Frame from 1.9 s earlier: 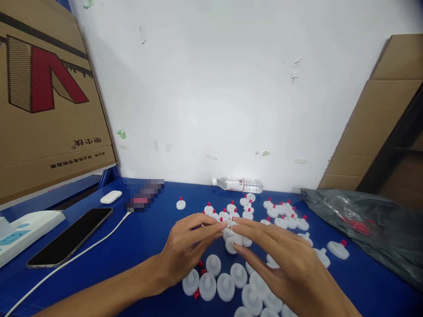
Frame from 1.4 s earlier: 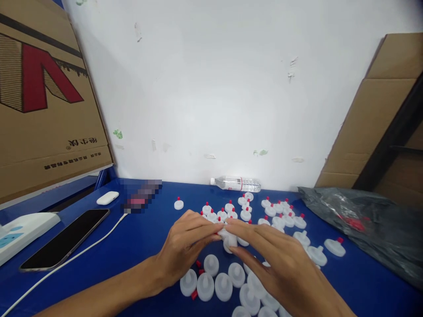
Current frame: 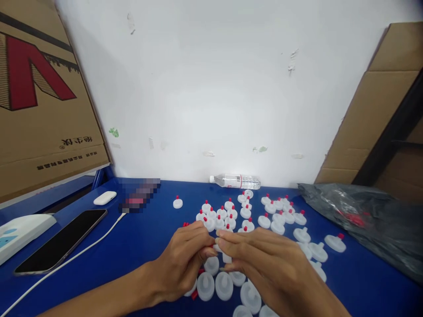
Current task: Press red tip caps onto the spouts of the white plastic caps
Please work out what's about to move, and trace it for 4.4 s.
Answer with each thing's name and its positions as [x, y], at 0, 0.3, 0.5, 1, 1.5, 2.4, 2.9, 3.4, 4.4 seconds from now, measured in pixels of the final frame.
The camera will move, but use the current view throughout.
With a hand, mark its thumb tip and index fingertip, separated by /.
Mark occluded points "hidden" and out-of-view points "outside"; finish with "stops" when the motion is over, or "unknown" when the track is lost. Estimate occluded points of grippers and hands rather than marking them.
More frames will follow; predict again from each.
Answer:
white plastic spout cap: [225, 247] [228, 240] [215, 230] [205, 230] [208, 242] [209, 246] stops
small red tip cap: hidden hidden hidden [205, 223] [208, 234] [209, 239] stops
left hand: [214, 251]/[213, 263] [214, 241]/[221, 242] [202, 226]/[206, 238] [205, 226]/[198, 238] [206, 224]/[206, 228] [206, 220]/[207, 223] [193, 217]/[193, 220] [200, 220]/[194, 226] [202, 229]/[196, 234]
right hand: [232, 254]/[218, 247] [231, 247]/[218, 234] [239, 239]/[229, 223] [257, 229]/[248, 225] [257, 227]/[248, 226] [258, 225]/[250, 230] [257, 227]/[250, 228] [288, 218]/[279, 214] [317, 255]/[308, 247]

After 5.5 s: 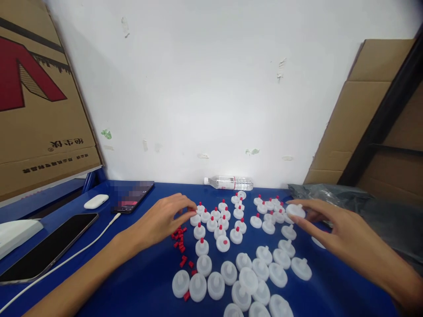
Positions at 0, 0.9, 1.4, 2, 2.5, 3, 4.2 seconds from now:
white plastic spout cap: [295, 211] [233, 244] [241, 241] [242, 254] [265, 232] [314, 254] [311, 252]
white plastic spout cap: [289, 232] [289, 232] [289, 232] [289, 232] [289, 232] [289, 232] [287, 217]
small red tip cap: [193, 210] hidden hidden [223, 248] [250, 237] [310, 242] hidden
left hand: [196, 213]/[197, 214] [221, 241]/[230, 243] [222, 239]/[231, 244] [224, 246]/[216, 269] [191, 236]/[199, 249] [167, 257]/[181, 257] [174, 255]/[181, 265]
right hand: [291, 215]/[288, 207] [231, 247]/[226, 228] [233, 255]/[236, 230] [233, 268]/[237, 238] [259, 233]/[251, 230] [304, 243]/[307, 247] [277, 215]/[279, 211]

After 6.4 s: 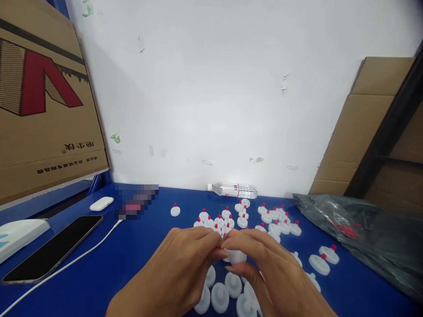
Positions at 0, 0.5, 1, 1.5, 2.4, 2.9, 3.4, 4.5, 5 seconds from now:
white plastic spout cap: [236, 254] [249, 250] [257, 234] [256, 241] [256, 249] stops
white plastic spout cap: [288, 271] [288, 271] [288, 271] [288, 271] [288, 271] [288, 271] [289, 270] [270, 238] [242, 244]
small red tip cap: [223, 249] hidden hidden hidden [259, 241] [259, 241] [259, 241] [259, 241] hidden
left hand: [210, 244]/[211, 269] [201, 249]/[206, 256] [173, 260]/[185, 264] [172, 263]/[184, 267] [175, 263]/[187, 268] [181, 261]/[192, 267] [180, 265]/[193, 275] [190, 252]/[193, 265] [216, 252]/[224, 261]
right hand: [245, 257]/[222, 247] [248, 254]/[234, 244] [261, 242]/[252, 229] [254, 246]/[247, 238] [281, 247]/[272, 231] [289, 254]/[278, 240] [294, 261]/[288, 260] [264, 240]/[259, 238] [239, 254]/[230, 235]

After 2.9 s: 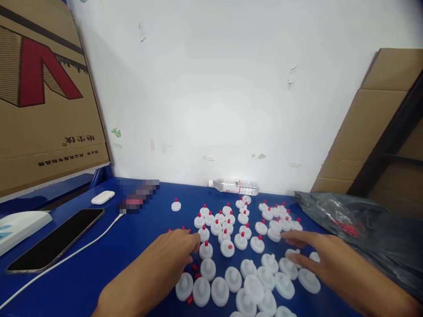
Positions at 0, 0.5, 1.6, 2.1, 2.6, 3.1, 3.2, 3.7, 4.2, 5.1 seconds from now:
white plastic spout cap: [288, 268] [289, 266] [272, 235] [244, 240] [243, 244] [242, 245] [242, 244] [241, 248] [241, 254] [238, 261]
small red tip cap: hidden hidden hidden hidden hidden hidden hidden [228, 233] [228, 245] hidden
left hand: [181, 256]/[193, 261] [180, 259]/[194, 269] [191, 246]/[194, 260] [217, 247]/[224, 256] [208, 246]/[235, 249] [204, 246]/[235, 246] [205, 245]/[233, 245] [205, 250]/[227, 255] [212, 252]/[228, 261] [202, 265]/[218, 277]
right hand: [290, 251]/[279, 237] [294, 258]/[288, 257] [265, 236]/[260, 235] [240, 250]/[231, 231] [239, 252]/[232, 222] [239, 253]/[232, 225] [238, 254]/[231, 226] [239, 257]/[229, 230] [242, 258]/[228, 237] [242, 272]/[222, 247]

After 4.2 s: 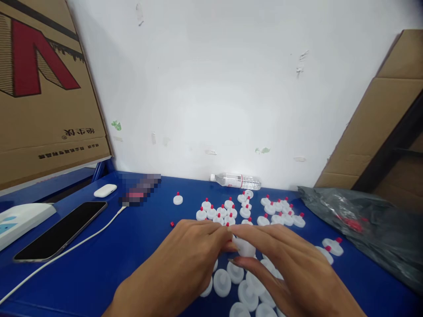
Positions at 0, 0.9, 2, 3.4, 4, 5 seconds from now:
white plastic spout cap: [245, 247] [241, 254] [243, 246] [239, 242] [274, 226] [277, 243]
small red tip cap: [231, 239] hidden hidden hidden [270, 218] [280, 236]
left hand: [215, 245]/[231, 254] [204, 258]/[221, 269] [232, 235]/[222, 260] [221, 234]/[223, 256] [166, 232]/[177, 220] [164, 224]/[169, 230]
right hand: [245, 252]/[231, 231] [245, 265]/[225, 241] [239, 251]/[237, 237] [236, 247]/[232, 231] [271, 220]/[271, 222] [294, 248]/[289, 244]

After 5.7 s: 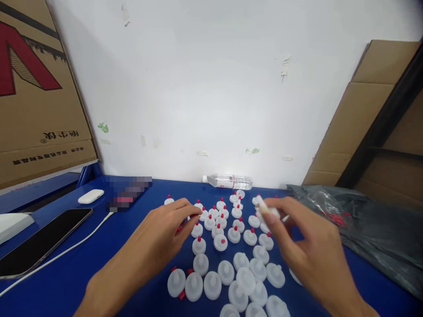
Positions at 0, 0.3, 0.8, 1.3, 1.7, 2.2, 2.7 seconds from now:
white plastic spout cap: [268, 211] [232, 240] [236, 235] [237, 232] [237, 232] [239, 235] [239, 243]
left hand: [196, 217]/[202, 223] [217, 227]/[226, 231] [218, 227]/[226, 231] [217, 228]/[227, 232] [215, 228]/[226, 231] [218, 228]/[218, 246] [219, 236]/[217, 266]
right hand: [261, 211]/[261, 212] [225, 250]/[225, 232] [231, 238]/[229, 218] [234, 237]/[230, 215] [234, 238]/[230, 215] [233, 241]/[230, 218] [231, 251]/[225, 226]

